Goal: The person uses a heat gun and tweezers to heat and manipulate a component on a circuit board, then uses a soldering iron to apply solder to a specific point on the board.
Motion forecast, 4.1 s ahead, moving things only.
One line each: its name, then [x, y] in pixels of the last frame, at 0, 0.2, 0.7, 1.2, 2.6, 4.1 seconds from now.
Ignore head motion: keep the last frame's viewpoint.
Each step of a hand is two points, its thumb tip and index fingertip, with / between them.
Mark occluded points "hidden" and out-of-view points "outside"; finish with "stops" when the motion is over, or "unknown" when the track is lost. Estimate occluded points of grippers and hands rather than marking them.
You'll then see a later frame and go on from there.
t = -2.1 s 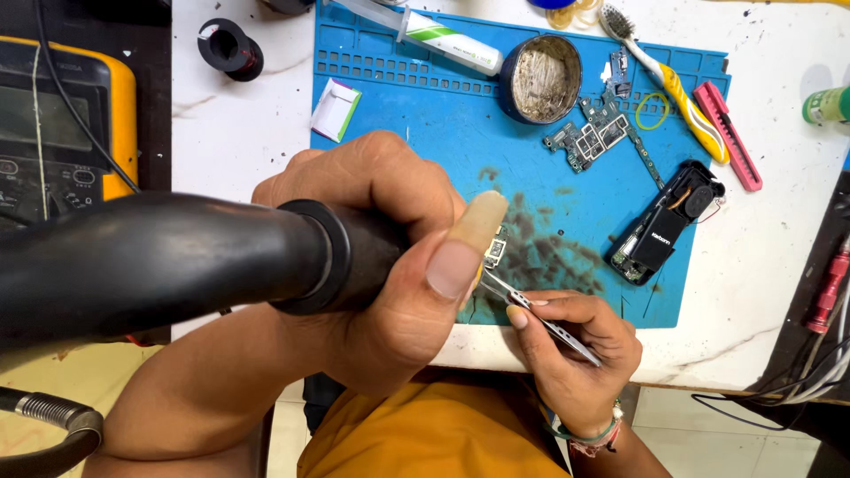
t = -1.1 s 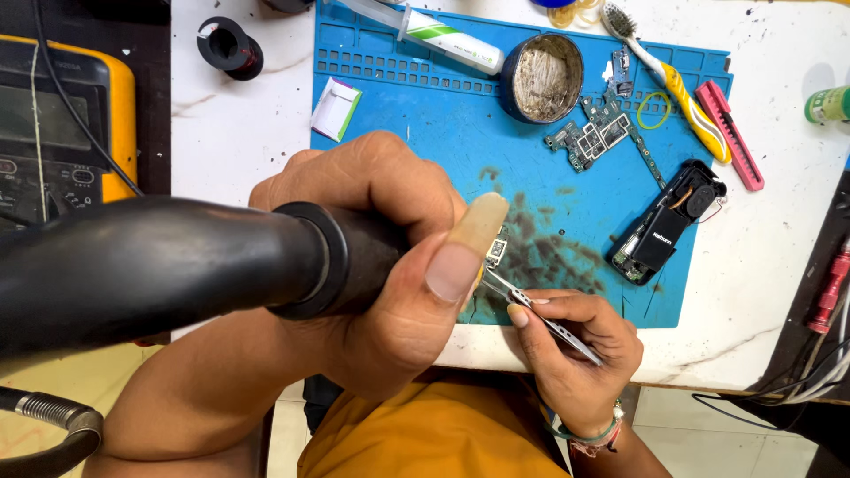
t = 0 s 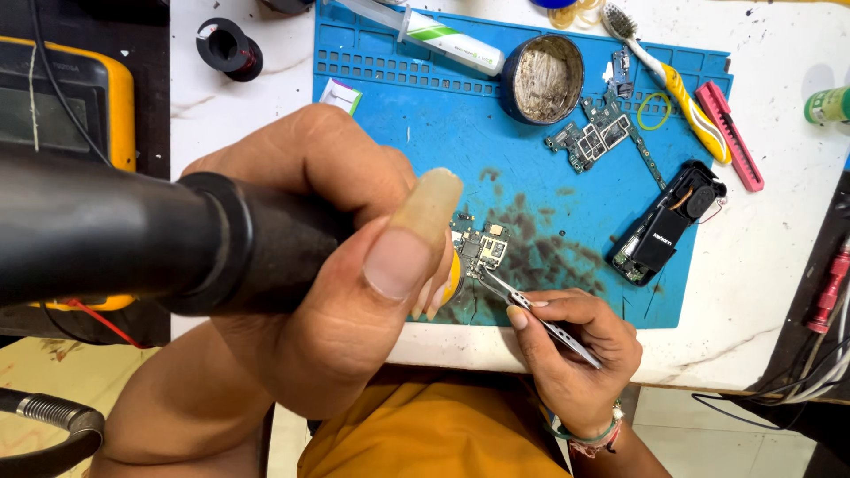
black hot air gun with yellow collar and hose: [272, 248] [279, 250] [279, 251] [281, 253] [248, 250] [242, 269]
curved metal tweezers: [538, 317] [539, 318] [539, 318] [541, 319] [737, 184] [624, 106]
left hand: [419, 229]/[398, 238] [423, 234]/[401, 243] [423, 236]/[401, 243] [428, 238]/[403, 252] [391, 234]/[368, 269] [390, 255]/[364, 277]
right hand: [521, 313]/[537, 306] [521, 312]/[538, 305] [521, 313]/[537, 306] [526, 313]/[543, 307] [699, 159]/[697, 155] [590, 105]/[605, 88]

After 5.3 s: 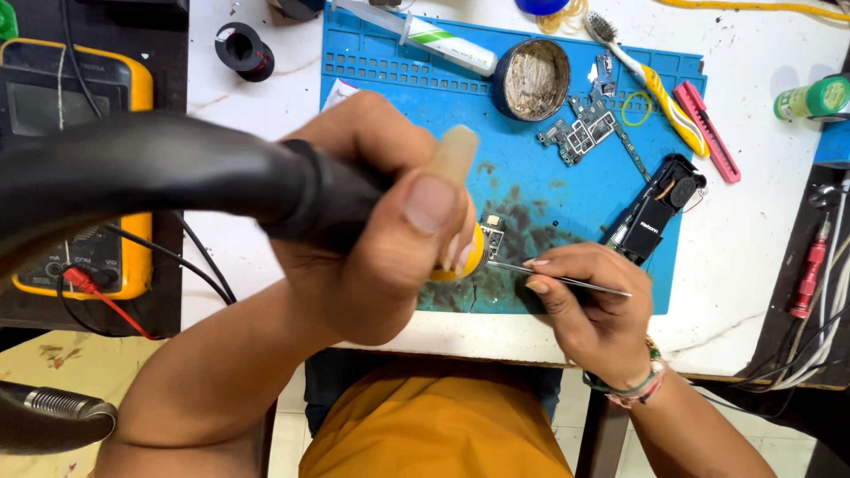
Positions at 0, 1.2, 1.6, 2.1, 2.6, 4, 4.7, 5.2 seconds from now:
black hot air gun with yellow collar and hose: [339, 203] [395, 198] [387, 189] [378, 183] stops
left hand: [443, 177]/[421, 211] [480, 186]/[448, 217] [473, 179]/[446, 212] stops
right hand: [533, 275]/[545, 268] [516, 275]/[531, 267] stops

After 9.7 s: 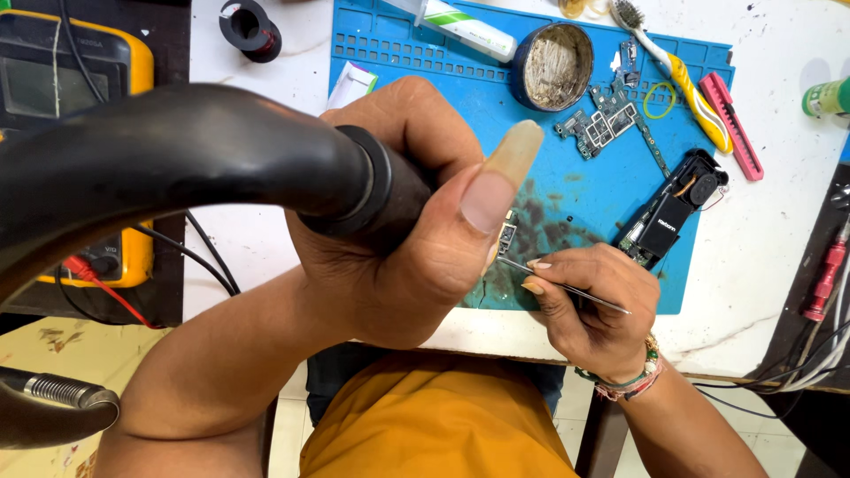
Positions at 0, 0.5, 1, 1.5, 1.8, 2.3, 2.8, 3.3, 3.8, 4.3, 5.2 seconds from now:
black hot air gun with yellow collar and hose: [384, 193] [383, 193] [377, 198] [278, 354] outside outside outside hidden hidden hidden hidden
curved metal tweezers: [563, 284] [563, 284] [564, 283] [563, 282] [562, 291] [563, 287] [567, 306] [572, 292] [576, 295] [554, 296] [552, 298]
white magnifying loupe: hidden hidden hidden [378, 209] [378, 209] [378, 209] [378, 209] [384, 219] [477, 285] stops
left hand: [494, 175]/[457, 218] [497, 173]/[459, 218] [498, 177]/[456, 218] [154, 349]/[180, 340] outside outside outside [398, 251]/[365, 193] [477, 309]/[467, 264] [476, 315]/[464, 269] [475, 313]/[459, 272]
right hand: [525, 276]/[546, 270] [523, 276]/[546, 269] [527, 273]/[547, 269] [533, 275]/[549, 268] [534, 284]/[549, 275] [536, 280]/[554, 272] [537, 295]/[556, 290] [544, 287]/[564, 278] [547, 296]/[546, 280] [534, 315]/[529, 299] [535, 318]/[528, 302]

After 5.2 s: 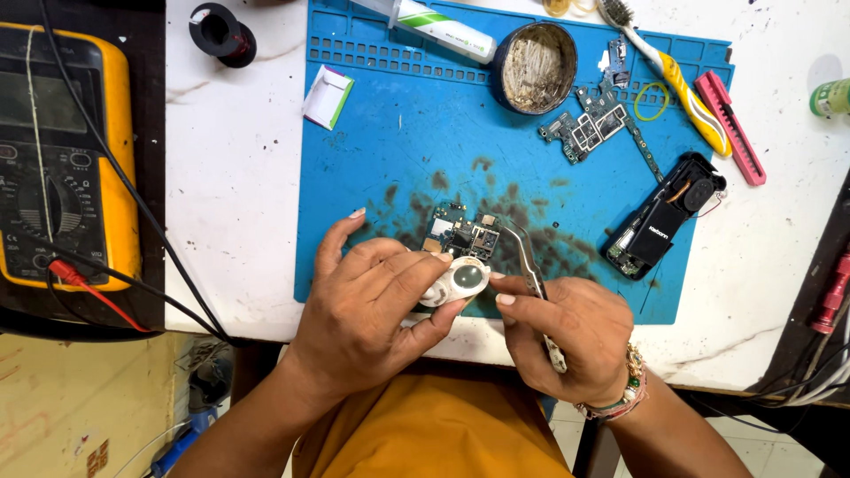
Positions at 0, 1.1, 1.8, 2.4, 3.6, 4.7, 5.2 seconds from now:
curved metal tweezers: [537, 291] [561, 284] [553, 294] [546, 320] [534, 318] stops
right hand: [521, 311]/[509, 295] [540, 264]/[535, 240] [523, 279]/[536, 258] [528, 316]/[537, 293] [512, 310]/[520, 290] stops

